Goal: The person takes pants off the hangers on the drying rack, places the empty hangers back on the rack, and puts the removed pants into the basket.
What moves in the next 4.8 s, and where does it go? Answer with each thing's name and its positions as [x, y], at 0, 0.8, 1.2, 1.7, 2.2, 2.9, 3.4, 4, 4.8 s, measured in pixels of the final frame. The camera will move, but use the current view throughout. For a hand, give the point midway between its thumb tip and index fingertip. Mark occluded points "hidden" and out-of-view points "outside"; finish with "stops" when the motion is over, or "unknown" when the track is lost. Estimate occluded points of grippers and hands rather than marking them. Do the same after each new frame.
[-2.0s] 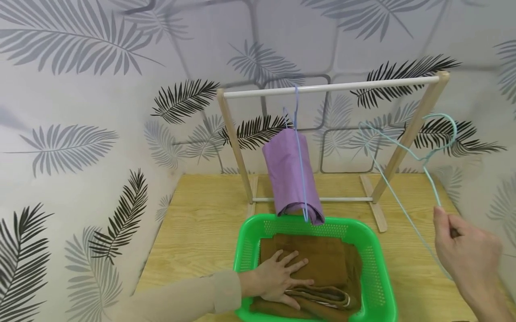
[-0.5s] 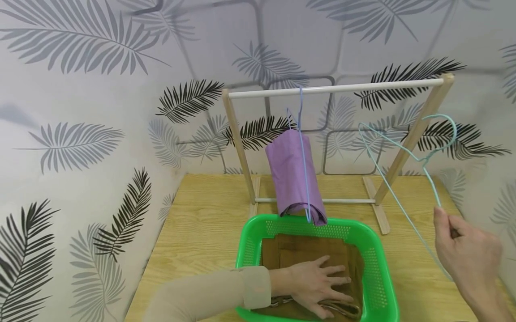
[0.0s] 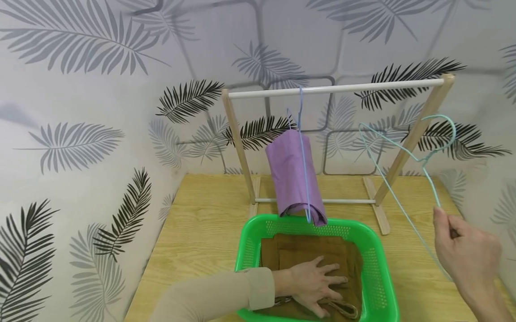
left hand: [330, 296] [332, 294] [335, 292] [335, 283] [325, 265] [283, 211] [253, 173] [242, 159] [245, 154]
right hand: [431, 225] [431, 224] [431, 225] [431, 224] [430, 223] [426, 221] [425, 221] [423, 221] [421, 220]

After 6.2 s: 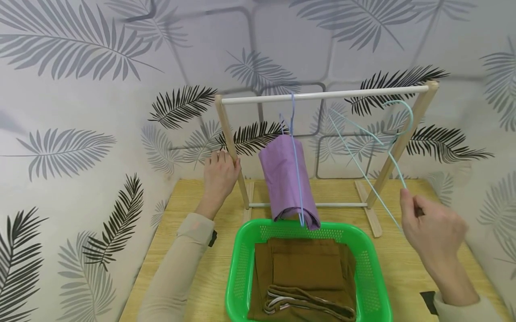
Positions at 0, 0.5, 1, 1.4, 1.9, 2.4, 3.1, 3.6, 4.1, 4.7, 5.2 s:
light teal wire hanger: [375, 163] [372, 151] [368, 146] [367, 144] [365, 145] [362, 149] [369, 151] stops
right hand: [398, 203] [394, 185] [389, 176] [385, 172] [381, 169] [379, 171] [359, 168] [314, 175] [292, 171] [292, 172] [297, 173]

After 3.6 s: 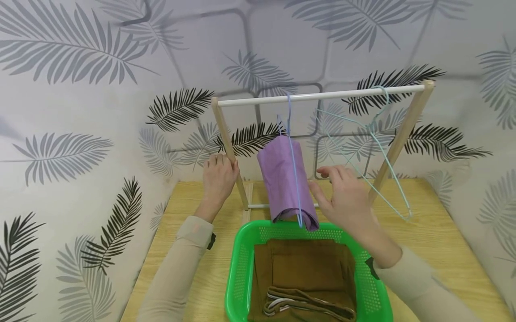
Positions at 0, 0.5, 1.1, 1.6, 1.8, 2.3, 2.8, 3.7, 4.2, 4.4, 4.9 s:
periwinkle blue wire hanger: [293, 154] [293, 154] [293, 154] [294, 154] [295, 154] [291, 153] [290, 153] [294, 151] [293, 145] [296, 145] [309, 147]
folded purple pants: [285, 182] [285, 182] [282, 180] [283, 180] [285, 180] [282, 181] [284, 181] [294, 182] [291, 182] [294, 183] [306, 185]
right hand: [312, 176] [290, 172] [290, 173] [295, 174] [298, 173] [307, 172] [314, 169] [325, 165] [332, 161] [337, 162] [352, 170]

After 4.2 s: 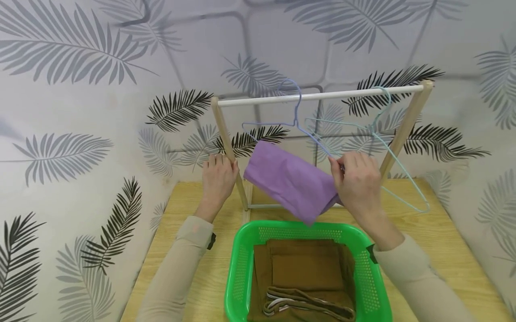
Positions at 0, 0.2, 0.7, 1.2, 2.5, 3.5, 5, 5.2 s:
periwinkle blue wire hanger: [293, 145] [296, 146] [309, 147] [316, 156] [322, 165] stops
folded purple pants: [291, 182] [294, 183] [306, 185] [313, 196] [313, 203] [309, 199] stops
left hand: [234, 162] [234, 162] [234, 162] [234, 163] [253, 182] [283, 195] [288, 188] [287, 188]
right hand: [332, 161] [337, 162] [352, 170] [362, 184] [362, 201] [354, 202] stops

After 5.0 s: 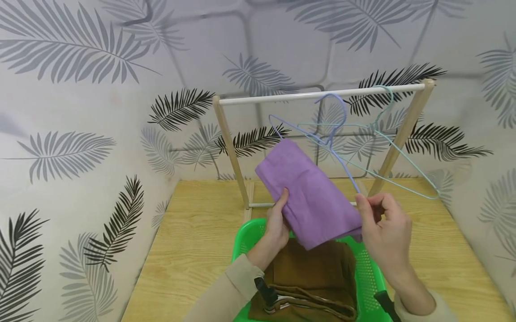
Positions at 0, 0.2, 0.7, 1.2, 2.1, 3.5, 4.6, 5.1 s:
periwinkle blue wire hanger: [321, 162] [322, 162] [323, 162] [324, 164] [319, 168] [328, 173] [335, 175] [338, 175]
folded purple pants: [309, 195] [309, 196] [310, 195] [310, 197] [305, 189] [301, 183] [297, 196] [285, 205]
left hand: [289, 187] [288, 187] [287, 186] [285, 181] [283, 169] [279, 164] [271, 173] [265, 178]

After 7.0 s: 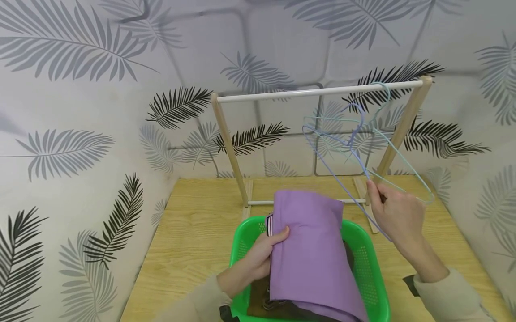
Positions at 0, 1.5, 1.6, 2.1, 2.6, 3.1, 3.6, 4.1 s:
folded purple pants: [314, 256] [299, 266] stops
left hand: [291, 223] [259, 239] [257, 234] [279, 230] [315, 279] [318, 287] stops

